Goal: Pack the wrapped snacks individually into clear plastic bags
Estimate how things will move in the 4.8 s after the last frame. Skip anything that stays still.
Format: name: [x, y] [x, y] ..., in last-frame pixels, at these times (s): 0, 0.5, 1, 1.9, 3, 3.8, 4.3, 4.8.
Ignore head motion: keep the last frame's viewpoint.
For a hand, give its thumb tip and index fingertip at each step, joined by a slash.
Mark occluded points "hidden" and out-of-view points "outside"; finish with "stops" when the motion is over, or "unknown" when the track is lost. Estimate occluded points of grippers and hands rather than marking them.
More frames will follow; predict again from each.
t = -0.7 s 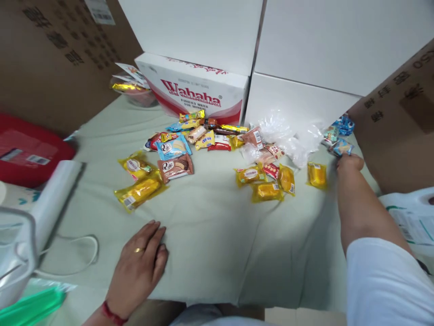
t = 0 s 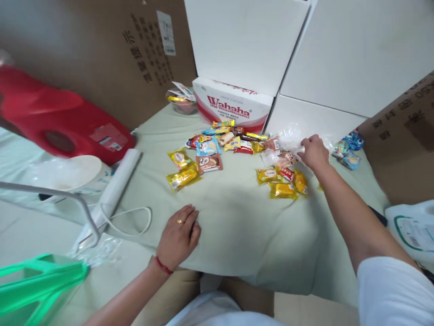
clear plastic sheet: [307, 156] [310, 164] [287, 185] [238, 232] [238, 237] [245, 243] [227, 265] [238, 286]
left hand: [196, 224]/[201, 213] [195, 225]/[201, 214] [197, 222]/[203, 223] [226, 232]/[220, 229] [227, 238]/[221, 237] [207, 223]/[200, 229] [216, 225]/[210, 238] [232, 232]/[222, 247]
right hand: [302, 150]/[302, 145] [314, 151]/[313, 150] [283, 200]/[290, 198] [252, 231]/[255, 228] [254, 257]/[258, 242] [264, 275]/[264, 278] [223, 286]/[228, 270] [242, 261]/[240, 259]

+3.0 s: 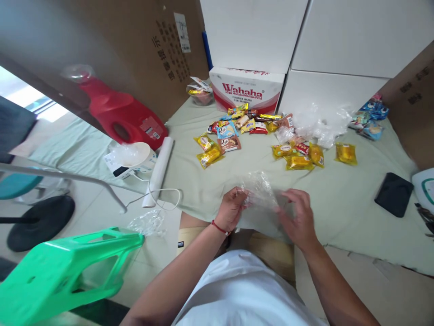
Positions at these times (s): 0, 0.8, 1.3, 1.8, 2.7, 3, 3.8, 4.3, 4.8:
clear plastic sheet: [260, 193] [266, 201] [252, 212] [262, 226] [254, 209] [255, 210] [249, 194] [255, 196] [254, 197]
left hand: [251, 191]/[245, 195] [233, 187]/[227, 192] [241, 181]/[236, 195] [254, 189]/[246, 203] [237, 185]/[244, 203] [231, 177]/[229, 195] [214, 160]/[219, 161] [243, 186]/[244, 174] [242, 187]/[243, 174]
right hand: [274, 206]/[277, 196] [284, 223]/[283, 229] [251, 224]/[254, 217] [265, 206]/[262, 210] [254, 199]/[256, 201] [272, 189]/[275, 192] [277, 176]/[280, 178] [277, 187]/[284, 178] [281, 191]/[274, 185]

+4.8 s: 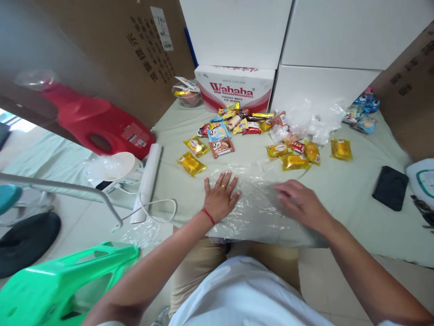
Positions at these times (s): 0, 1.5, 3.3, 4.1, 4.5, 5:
clear plastic sheet: [252, 203] [249, 196] [245, 194] [245, 190] [247, 194] [245, 197]
dark red-brown snack packet: [245, 113] [245, 113] [245, 113] [245, 113] [242, 111] [240, 184]
red and white snack packet: [252, 128] [267, 147] [263, 149] stops
left hand: [239, 193]/[239, 178] [225, 181]/[223, 167] stops
right hand: [280, 197]/[272, 190] [269, 150]/[270, 142] unknown

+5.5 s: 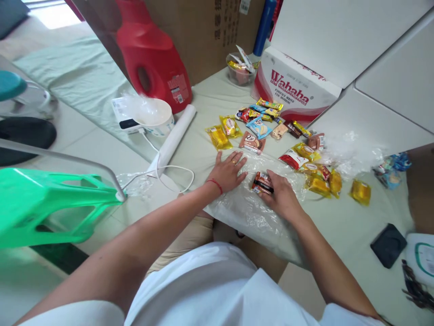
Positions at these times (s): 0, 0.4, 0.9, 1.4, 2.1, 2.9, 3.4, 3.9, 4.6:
clear plastic sheet: [256, 197] [257, 196] [255, 193] [261, 196] [259, 196] [257, 198] [257, 197] [258, 197] [266, 197]
left hand: [247, 173]/[248, 159] [247, 173]/[248, 159] [241, 164]/[243, 153] [224, 220]/[230, 213] [236, 189]/[237, 191] [241, 186]/[246, 171] [241, 186]/[246, 171] [236, 180]/[240, 167] [224, 203]/[227, 205]
right hand: [260, 194]/[264, 172] [263, 190]/[264, 172] [272, 200]/[271, 185] [278, 231]/[274, 225] [254, 193]/[258, 174] [261, 201]/[261, 178] [265, 195]/[264, 182] [265, 196]/[267, 177] [294, 230]/[291, 233]

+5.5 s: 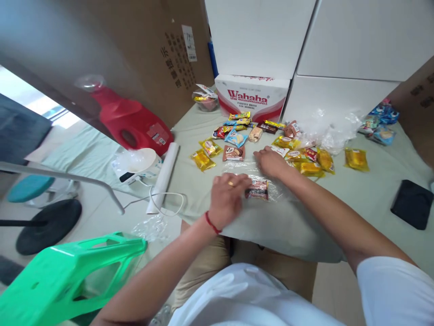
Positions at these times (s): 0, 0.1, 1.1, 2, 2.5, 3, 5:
clear plastic sheet: [255, 181] [254, 182] [253, 187] [262, 186] [260, 185] [268, 188] [378, 135]
pale yellow snack packet with black stripe: hidden hidden hidden hidden hidden [268, 186] [379, 135]
dark red-brown snack packet: [257, 189] [259, 189] [247, 188] [255, 185] [259, 185] hidden hidden
left hand: [235, 188]/[249, 181] [249, 196]/[263, 189] [231, 186]/[225, 175] [251, 185]/[257, 184] [255, 186]/[243, 175] [270, 203]/[276, 198] [223, 198]/[223, 192]
right hand: [260, 163]/[257, 160] [257, 163]/[255, 161] [254, 198]/[240, 195] [254, 213]/[241, 205] [281, 183]/[287, 178] [281, 191]/[274, 188] unknown

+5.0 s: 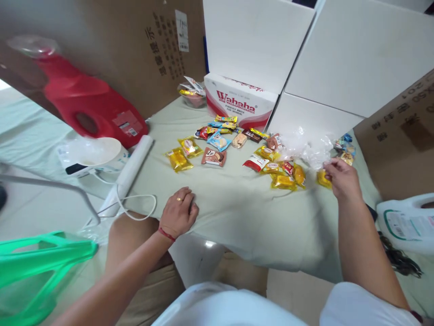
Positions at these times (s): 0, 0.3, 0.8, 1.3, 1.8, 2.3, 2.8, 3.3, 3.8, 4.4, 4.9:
clear plastic sheet: hidden [281, 178] [247, 185] [246, 189] [238, 181] [238, 184] [237, 192] [232, 202] [231, 199] [231, 202] [228, 204]
left hand: [195, 205]/[197, 197] [195, 204]/[196, 198] [239, 178]/[238, 181] [237, 187]/[239, 188] [235, 187]/[231, 182] [235, 175]/[227, 178] [226, 176]/[229, 177] [224, 188]/[218, 198] [222, 190]/[219, 202] [222, 202]/[220, 207] [226, 206]/[222, 207]

